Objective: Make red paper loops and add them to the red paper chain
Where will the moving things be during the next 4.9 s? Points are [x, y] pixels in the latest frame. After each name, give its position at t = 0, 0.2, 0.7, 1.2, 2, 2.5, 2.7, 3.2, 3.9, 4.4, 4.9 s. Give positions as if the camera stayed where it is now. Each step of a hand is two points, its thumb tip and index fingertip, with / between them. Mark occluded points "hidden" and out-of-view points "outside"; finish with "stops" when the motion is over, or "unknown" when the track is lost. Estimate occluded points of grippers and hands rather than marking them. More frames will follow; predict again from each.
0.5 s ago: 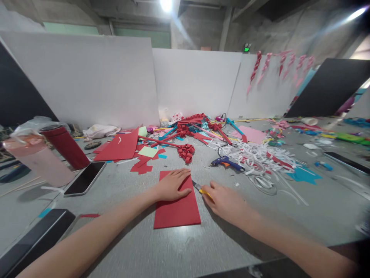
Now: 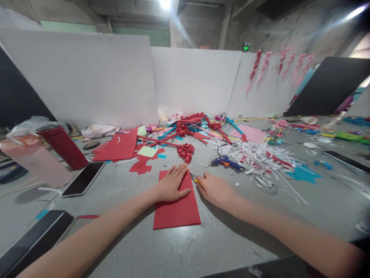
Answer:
yellow utility knife: [199, 182] [199, 183] [196, 176] [225, 180] [235, 184] stops
red paper sheet: [176, 201] [176, 201] [176, 201] [176, 201] [178, 195] [202, 166] [213, 169] [226, 192] [214, 189] [219, 187] [219, 189]
red paper sheet: hidden hidden hidden hidden hidden [180, 202] [180, 202] [176, 206] [179, 187] [195, 193] [196, 196]
left hand: [190, 191]/[191, 169] [190, 191]/[190, 169] [190, 191]/[190, 168] [178, 174]/[181, 167] [160, 162]/[162, 160] [158, 163]/[161, 161] [171, 166]/[173, 164] [180, 184]/[176, 170] [180, 162]/[177, 158] [196, 170]/[197, 165] [195, 200]/[206, 188]
right hand: [199, 184]/[200, 183] [199, 183]/[199, 182] [198, 178]/[199, 177] [226, 180]/[226, 177] [194, 219]/[188, 211] [230, 171]/[233, 176] [240, 170]/[244, 173] [253, 188]/[253, 190] [234, 188]/[234, 191] [230, 192]/[230, 194] [231, 193]/[230, 199]

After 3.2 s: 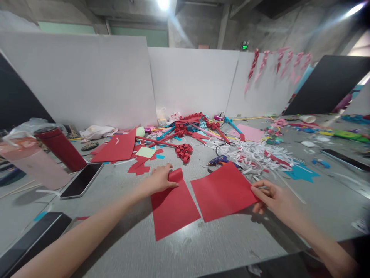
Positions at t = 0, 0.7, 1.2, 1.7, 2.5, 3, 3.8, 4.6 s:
red paper sheet: [223, 192] [211, 189] [216, 187] [216, 189] [218, 190] [222, 195] stops
red paper sheet: [173, 206] [176, 187] [193, 193] [193, 196] [196, 201] stops
left hand: [178, 184]/[174, 171] [177, 162]/[174, 159] [194, 170]/[195, 165] [193, 200]/[203, 188] [192, 195]/[200, 185] [194, 194]/[199, 188] [194, 195]/[199, 184] [183, 193]/[192, 184]
right hand: [249, 188]/[251, 190] [231, 188]/[232, 190] [228, 191]/[228, 194] [228, 192]/[227, 199] [228, 193]/[227, 200] [232, 198]/[232, 205] [232, 200]/[230, 204] [232, 202]/[233, 208]

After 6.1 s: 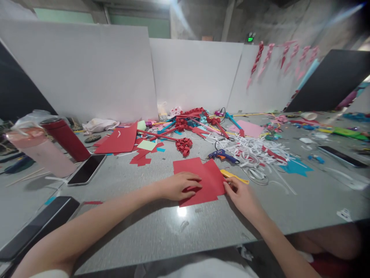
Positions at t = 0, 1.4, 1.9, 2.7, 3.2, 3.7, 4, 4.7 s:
left hand: [196, 193]/[204, 188] [189, 178]/[195, 174] [190, 182]/[196, 174] [188, 180]/[196, 175] [188, 180]/[195, 175] [188, 180]/[195, 175] [189, 189]/[196, 175] [186, 181]/[192, 170]

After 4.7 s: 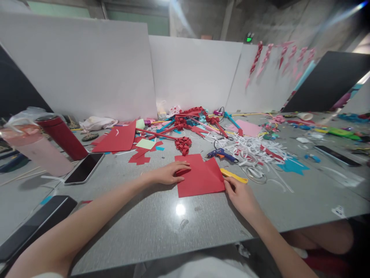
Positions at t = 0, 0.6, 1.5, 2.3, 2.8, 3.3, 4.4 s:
red paper sheet: [214, 175] [214, 174] [214, 174] [213, 174] [214, 174] [209, 177] [200, 181]
left hand: [185, 180]/[192, 169] [183, 183]/[186, 162] [183, 183]/[185, 160] [183, 184]/[185, 161] [183, 185]/[187, 167] [182, 189]/[187, 171] [188, 181]/[191, 174]
right hand: [226, 181]/[221, 181] [226, 182]/[221, 182] [226, 182]/[221, 182] [217, 188]/[212, 182] [226, 182]/[228, 184] [214, 192]/[212, 176] [217, 200]/[204, 184]

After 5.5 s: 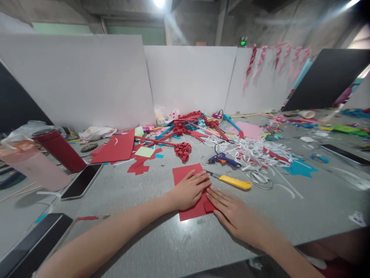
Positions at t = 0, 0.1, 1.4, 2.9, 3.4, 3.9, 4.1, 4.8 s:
left hand: [203, 191]/[213, 183] [203, 193]/[213, 184] [201, 193]/[211, 185] [208, 207]/[211, 184] stops
right hand: [216, 213]/[205, 195] [216, 214]/[205, 195] [217, 216]/[208, 194] [226, 216]/[216, 195] [216, 220]/[207, 198] [214, 209]/[207, 191] [214, 208]/[207, 191] [212, 196]/[202, 184]

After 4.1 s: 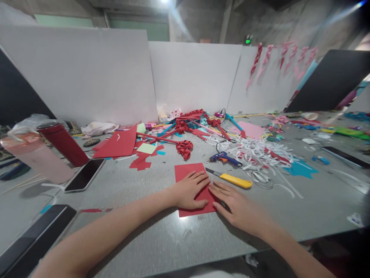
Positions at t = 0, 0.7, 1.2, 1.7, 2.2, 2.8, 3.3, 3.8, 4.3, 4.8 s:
yellow utility knife: [230, 178] [230, 178] [230, 178] [230, 178] [228, 177] [221, 219] [231, 220] stops
red paper sheet: [206, 195] [206, 195] [206, 195] [206, 195] [201, 185] [201, 185] [202, 189] [207, 197] stops
red paper sheet: [190, 188] [190, 188] [190, 188] [190, 188] [183, 185] [183, 186] [184, 187] [184, 179] stops
left hand: [209, 205]/[213, 180] [208, 203]/[211, 179] [207, 205]/[209, 178] [207, 204]/[209, 180] [196, 183]/[198, 175] [195, 181]/[197, 176] [197, 185]/[206, 180] [204, 194]/[212, 195] [213, 200]/[213, 199] [213, 200]/[214, 199]
right hand: [215, 204]/[208, 188] [213, 193]/[204, 181] [218, 208]/[208, 193] [230, 219]/[216, 207] [228, 180]/[231, 179] [224, 227]/[213, 212] [234, 225]/[222, 208] [236, 228]/[221, 209] [237, 227]/[222, 209] [237, 225]/[221, 209]

